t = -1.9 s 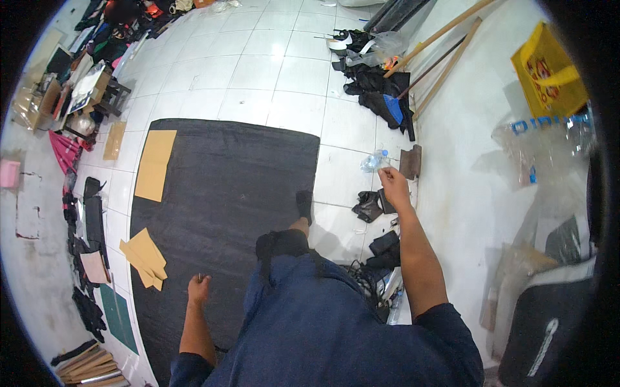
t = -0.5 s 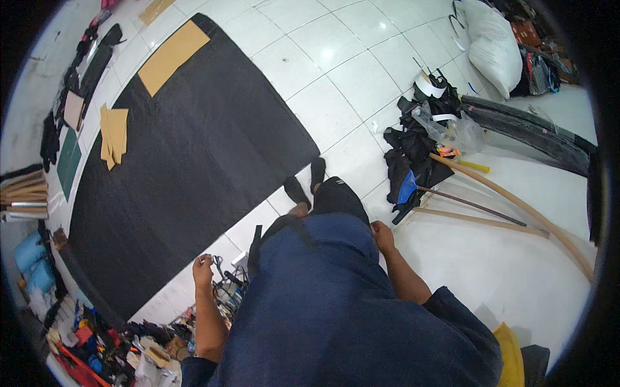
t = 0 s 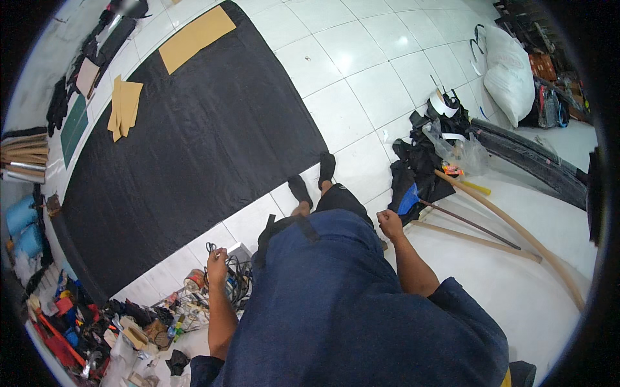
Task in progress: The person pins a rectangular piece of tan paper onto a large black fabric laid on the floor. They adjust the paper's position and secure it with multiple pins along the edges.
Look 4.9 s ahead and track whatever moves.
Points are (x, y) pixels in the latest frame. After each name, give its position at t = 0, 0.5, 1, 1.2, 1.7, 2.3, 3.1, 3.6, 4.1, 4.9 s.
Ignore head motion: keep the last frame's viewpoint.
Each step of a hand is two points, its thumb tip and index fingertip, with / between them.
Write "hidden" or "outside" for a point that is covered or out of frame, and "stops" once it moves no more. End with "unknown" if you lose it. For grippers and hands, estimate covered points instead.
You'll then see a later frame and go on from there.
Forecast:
thin marking pen: hidden hidden hidden hidden (409, 15) outside outside outside outside outside
left hand: (224, 249)/(223, 250) (225, 248)/(226, 250) (227, 193)/(226, 197) (234, 143)/(233, 146) (299, 1)/(300, 8) outside outside outside outside outside
right hand: (377, 213)/(380, 216) (371, 194)/(373, 198) (392, 182)/(392, 189) (403, 184)/(403, 191) (407, 17)/(409, 18) outside outside outside outside outside

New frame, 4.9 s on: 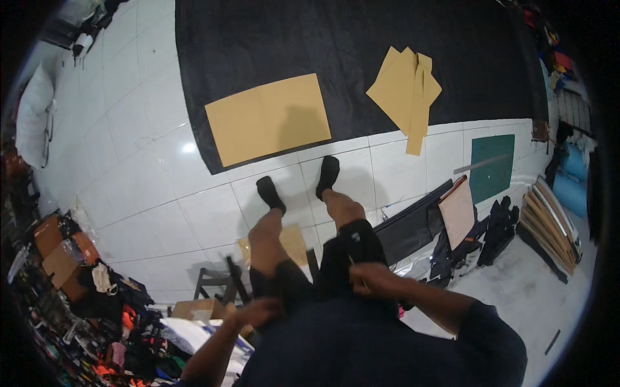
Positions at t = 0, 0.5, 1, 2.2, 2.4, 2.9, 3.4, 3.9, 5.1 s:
large rectangular tan paper pattern: (268, 118) (268, 118) (268, 119) (263, 120) (265, 119) (268, 118) (267, 118) (259, 119) (254, 120)
thin marking pen: (352, 261) (343, 99) (314, 128) (285, 137) (286, 136) (285, 139) (283, 138) (261, 126) (224, 160)
left hand: (279, 308)/(282, 308) (212, 171)/(208, 166) (257, 161)/(251, 152) (255, 151)/(240, 146) (255, 151)/(239, 145) (256, 155)/(236, 146) (254, 156)/(236, 146) (258, 154)/(237, 142) (257, 148)/(237, 142)
right hand: (353, 285)/(353, 277) (338, 114)/(337, 108) (315, 140)/(310, 134) (286, 148)/(280, 143) (288, 147)/(281, 143) (284, 148)/(278, 144) (285, 149)/(277, 144) (262, 135)/(259, 129) (225, 163)/(224, 161)

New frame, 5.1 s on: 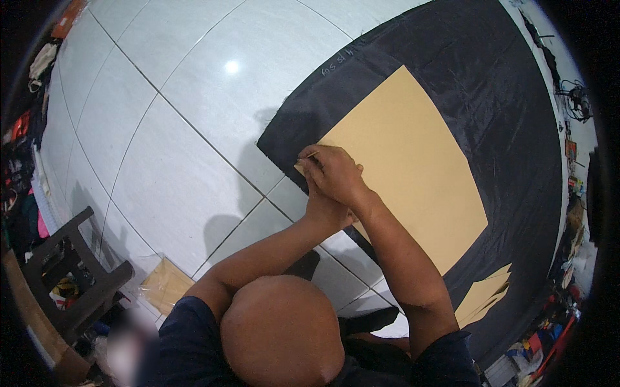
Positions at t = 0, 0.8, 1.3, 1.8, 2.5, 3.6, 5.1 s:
thin marking pen: (309, 157) (310, 155) (306, 159) (319, 147) (333, 131) (346, 121) (388, 85)
left hand: (365, 210)/(357, 164) (370, 209)/(358, 165) (367, 207)/(357, 164) (358, 216)/(353, 166) (353, 219)/(355, 177) (350, 201)/(356, 162) (357, 177)/(368, 134)
right hand: (305, 162)/(304, 156) (309, 160)/(307, 153) (303, 163)/(302, 158) (315, 155)/(314, 147) (332, 134)/(331, 130) (344, 124)/(344, 122) (382, 87)/(383, 85)

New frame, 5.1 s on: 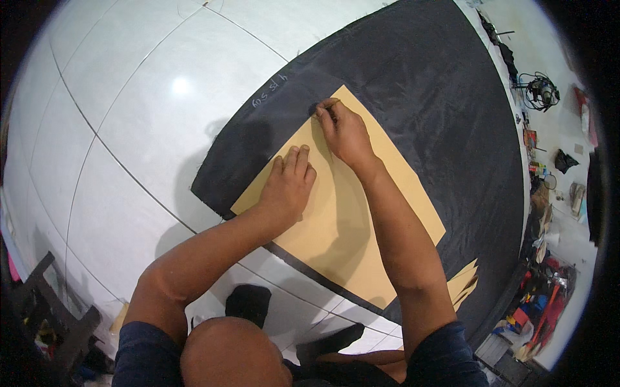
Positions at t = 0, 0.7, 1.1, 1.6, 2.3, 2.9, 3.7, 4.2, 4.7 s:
large rectangular tan paper pattern: (341, 201) (345, 199) (346, 199) (347, 196) (349, 194) (352, 192) (355, 195) (354, 200) (360, 207)
thin marking pen: (325, 108) (333, 100) (339, 91) (338, 92) (350, 83) (352, 83) (363, 97) (372, 110) (395, 141)
left hand: (299, 209)/(306, 163) (306, 181)/(313, 138) (312, 179)/(316, 130) (315, 164)/(321, 120) (315, 168)/(323, 119) (313, 168)/(327, 115) (310, 169)/(326, 114) (310, 169)/(334, 117) (307, 168)/(336, 118)
right hand: (319, 112)/(320, 108) (327, 104)/(327, 103) (334, 95)/(335, 94) (336, 91)/(337, 91) (347, 83)/(347, 82) (350, 82)/(350, 82) (361, 97)/(361, 96) (371, 110)/(372, 109) (394, 142)/(394, 141)

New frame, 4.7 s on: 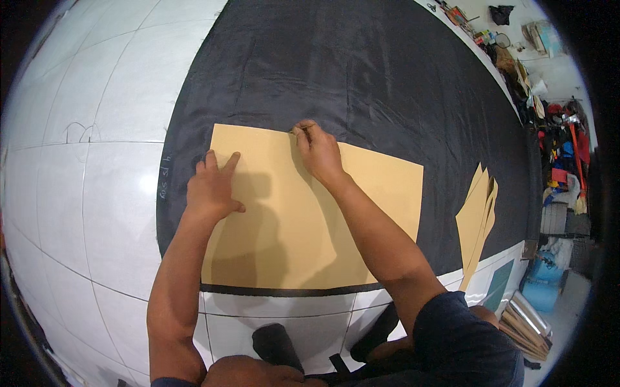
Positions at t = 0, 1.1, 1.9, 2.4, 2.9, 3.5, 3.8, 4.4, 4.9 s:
large rectangular tan paper pattern: (308, 211) (323, 215) (330, 215) (337, 212) (347, 213) stops
thin marking pen: (300, 129) (334, 138) (366, 146) (395, 156) (416, 161) (422, 164) (424, 165) (420, 167) hidden
left hand: (239, 211)/(233, 153) (327, 216)/(328, 184) (326, 217)/(341, 168) (324, 215)/(351, 170) (319, 215)/(351, 172) (322, 216)/(353, 172) (321, 215)/(352, 171) stops
right hand: (299, 131)/(301, 128) (335, 138)/(333, 137) (369, 146)/(365, 145) (394, 156)/(391, 155) (416, 162)/(412, 161) (423, 166)/(420, 163) (425, 166)/(422, 165) (421, 175)/(420, 170) (419, 185)/(420, 181)

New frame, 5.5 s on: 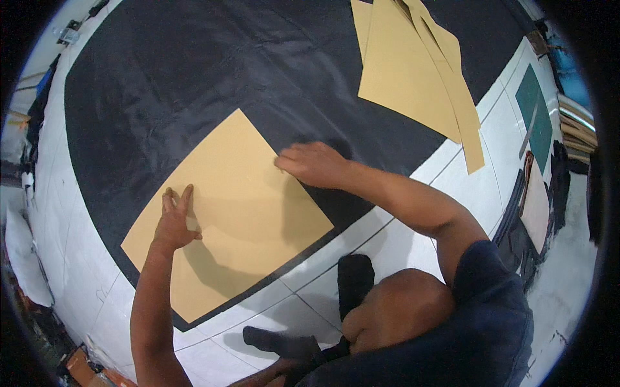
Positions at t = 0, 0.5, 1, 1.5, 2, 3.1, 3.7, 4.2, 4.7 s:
large rectangular tan paper pattern: (230, 215) (228, 215) (230, 216) (231, 216) (231, 216) (223, 216) (206, 237) (208, 235) (210, 232)
thin marking pen: hidden hidden hidden hidden hidden (244, 201) (252, 187) stops
left hand: (197, 239)/(189, 185) (195, 238)/(188, 183) (194, 237)/(189, 183) (193, 237)/(188, 182) (193, 238)/(188, 183) (198, 238)/(190, 185) (202, 287)/(189, 261) (220, 284)/(212, 259) (233, 278)/(228, 252)
right hand: (289, 169)/(284, 164) (316, 202)/(306, 195) (338, 223)/(325, 218) (340, 224)/(332, 219) (309, 193)/(304, 186) (262, 227)/(252, 213) (273, 211)/(257, 192) (275, 206)/(259, 188) (277, 208)/(258, 188)

